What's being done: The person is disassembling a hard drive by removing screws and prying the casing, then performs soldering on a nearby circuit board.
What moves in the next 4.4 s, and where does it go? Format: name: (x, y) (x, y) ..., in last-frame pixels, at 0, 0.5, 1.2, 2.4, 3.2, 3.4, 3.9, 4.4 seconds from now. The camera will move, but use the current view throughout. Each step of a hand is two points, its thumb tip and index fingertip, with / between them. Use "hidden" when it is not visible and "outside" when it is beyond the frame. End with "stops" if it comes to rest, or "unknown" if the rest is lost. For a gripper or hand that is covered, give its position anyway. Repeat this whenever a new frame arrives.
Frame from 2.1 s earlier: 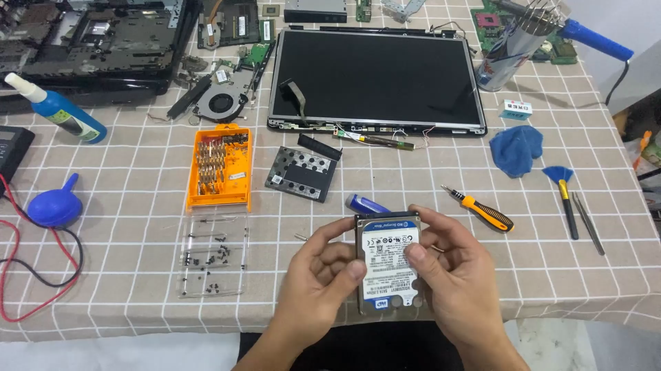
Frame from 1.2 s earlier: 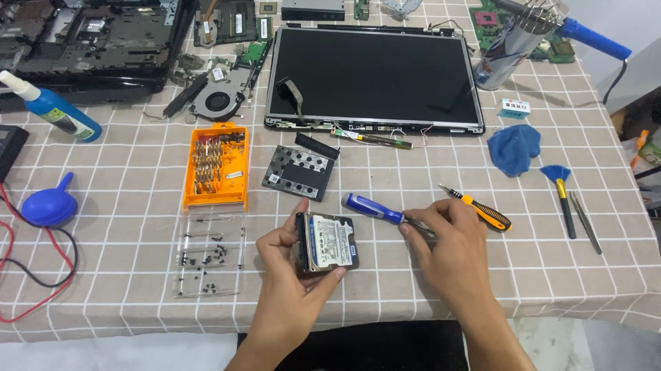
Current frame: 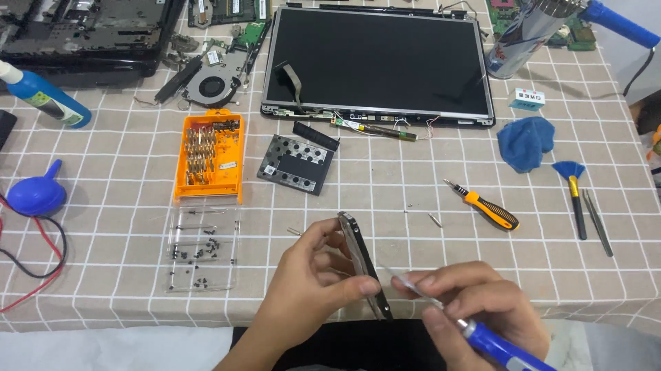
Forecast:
laptop hard drive with white and blue label: (365, 265) (369, 264) (383, 260) (409, 262) (408, 256) (408, 256) (408, 257) (403, 260)
blue and grey screwdriver: (477, 335) (455, 345) (460, 327) (482, 320) (451, 344) (453, 348) (465, 329) (479, 316)
left hand: (378, 284)/(354, 227) (379, 275)/(352, 206) (395, 268)/(377, 208) (434, 314)/(407, 213) (428, 303)/(402, 215) (425, 304)/(404, 215) (429, 306)/(404, 216) (411, 270)/(406, 217)
right hand: (427, 309)/(447, 311) (412, 311)/(430, 323) (417, 287)/(437, 308) (444, 285)/(458, 303) (431, 300)/(428, 298) (432, 298)/(421, 285) (442, 282)/(432, 319) (441, 279)/(458, 305)

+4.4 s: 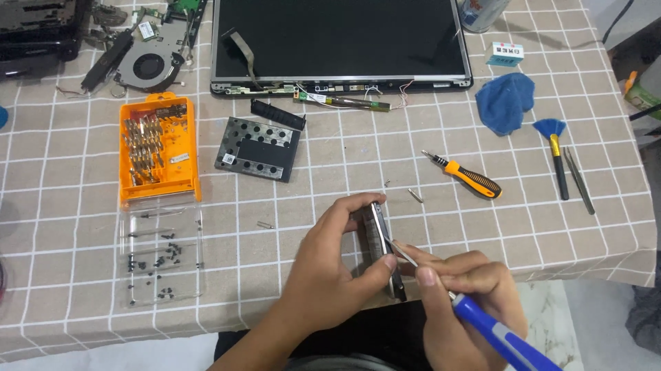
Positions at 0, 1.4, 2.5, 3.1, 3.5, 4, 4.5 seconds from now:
blue and grey screwdriver: (466, 307) (573, 242) (509, 238) (506, 242) (497, 243) (474, 259) (456, 265)
left hand: (390, 260)/(381, 200) (390, 269)/(384, 204) (398, 279)/(385, 204) (398, 281)/(385, 204) (398, 281)/(385, 204) (402, 279)/(384, 203) (403, 288)/(381, 206)
right hand: (422, 268)/(442, 294) (556, 226)/(530, 214) (458, 254)/(598, 199) (442, 264)/(598, 195) (438, 258)/(574, 197) (417, 290)/(512, 202) (435, 264)/(455, 242)

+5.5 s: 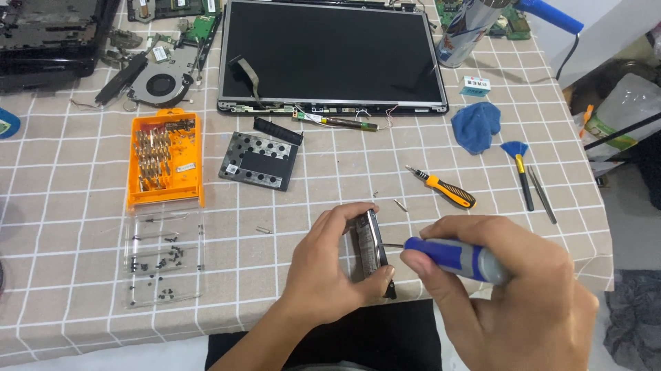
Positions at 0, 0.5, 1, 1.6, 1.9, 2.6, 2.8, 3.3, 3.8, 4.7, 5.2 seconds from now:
blue and grey screwdriver: (434, 253) (430, 261) (433, 251) (438, 246) (426, 264) (429, 272) (438, 252) (434, 244) (432, 250) (436, 254) (487, 216)
right hand: (407, 247)/(427, 235) (413, 258)/(425, 243) (416, 254)/(425, 238) (405, 240)/(429, 235) (411, 266)/(419, 246) (413, 274)/(420, 261) (408, 250)/(422, 234) (407, 241)/(418, 235) (417, 255)/(420, 240) (419, 257)/(430, 252) (460, 216)/(529, 211)

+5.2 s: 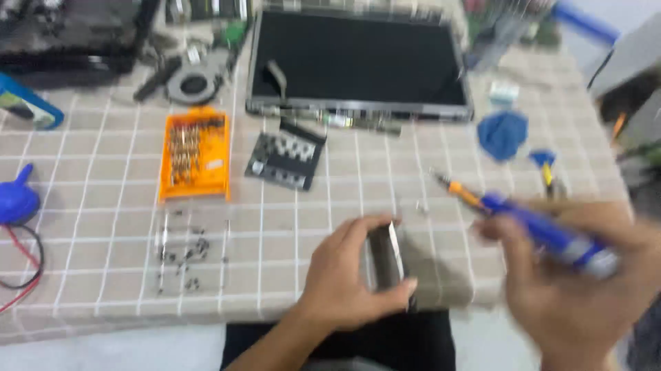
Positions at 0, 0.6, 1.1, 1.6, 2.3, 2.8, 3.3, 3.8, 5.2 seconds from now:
laptop hard drive with white and blue label: (388, 260) (400, 257) (404, 257) (406, 260) (406, 256) (412, 247) (407, 244) (413, 249) (425, 228)
blue and grey screwdriver: (522, 220) (456, 204) (446, 202) stops
orange and black screwdriver: (465, 194) (465, 194) (465, 194) (472, 193) (481, 196) stops
left hand: (408, 287)/(393, 222) (412, 280)/(403, 216) (425, 284)/(413, 219) (435, 317)/(409, 210) (427, 324)/(398, 202) (422, 295)/(429, 229) (417, 282)/(417, 224) (413, 318)/(389, 280) (415, 245)/(403, 234)
right hand: (488, 220)/(562, 217) (448, 224)/(451, 214) (438, 229)/(438, 218) (466, 199)/(469, 179) (430, 275)/(426, 217) (443, 284)/(417, 225) (426, 273)/(394, 229) (421, 295)/(411, 230) (450, 233)/(418, 217)

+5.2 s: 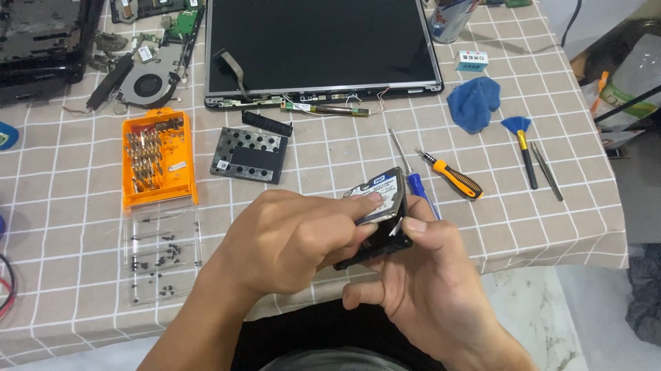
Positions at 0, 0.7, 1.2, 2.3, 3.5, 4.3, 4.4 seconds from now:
laptop hard drive with white and blue label: (376, 218) (374, 219) (376, 226) (374, 260) (369, 230) (352, 226) (354, 232)
left hand: (365, 237)/(348, 229) (348, 231)/(356, 224) (369, 240)/(321, 198) (349, 297)/(357, 300) (333, 235)/(323, 264) (336, 241)/(348, 262) (337, 234)/(332, 270)
right hand: (404, 220)/(373, 205) (399, 228)/(369, 205) (426, 233)/(374, 183) (370, 292)/(408, 198) (363, 248)/(369, 233) (354, 251)/(385, 191) (350, 263)/(362, 194)

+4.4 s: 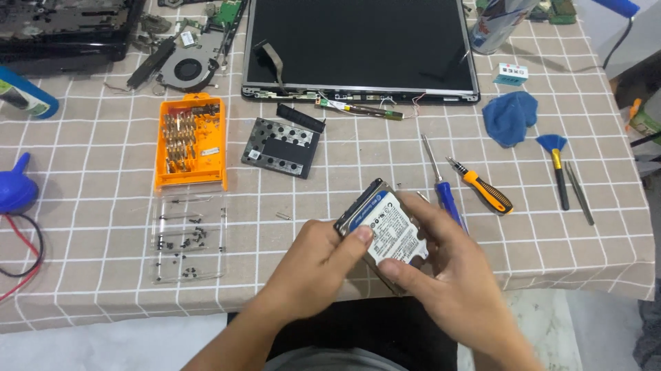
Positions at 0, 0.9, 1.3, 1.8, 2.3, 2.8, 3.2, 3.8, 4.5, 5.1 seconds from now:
laptop hard drive with white and blue label: (384, 233) (373, 236) (361, 219) (368, 216) (368, 216) (372, 200) stops
blue and grey screwdriver: (443, 190) (443, 190) (443, 190) (443, 190) (443, 190) (439, 187) (491, 210) (463, 236) (453, 188) (482, 187)
left hand: (369, 233)/(360, 268) (363, 275)/(367, 188) (363, 249)/(353, 184) (348, 232)/(356, 203) (352, 232)/(356, 203) (347, 236)/(386, 213) (350, 231)/(379, 218) (343, 235)/(376, 216) (359, 232)/(374, 217) (357, 239)/(379, 213)
right hand: (382, 263)/(396, 196) (378, 245)/(373, 199) (383, 221)/(387, 184) (498, 192)/(505, 180) (559, 199)/(570, 191) (435, 219)/(447, 184) (504, 223)/(518, 212) (483, 246)/(501, 235) (448, 182)/(469, 173) (498, 191)/(518, 176)

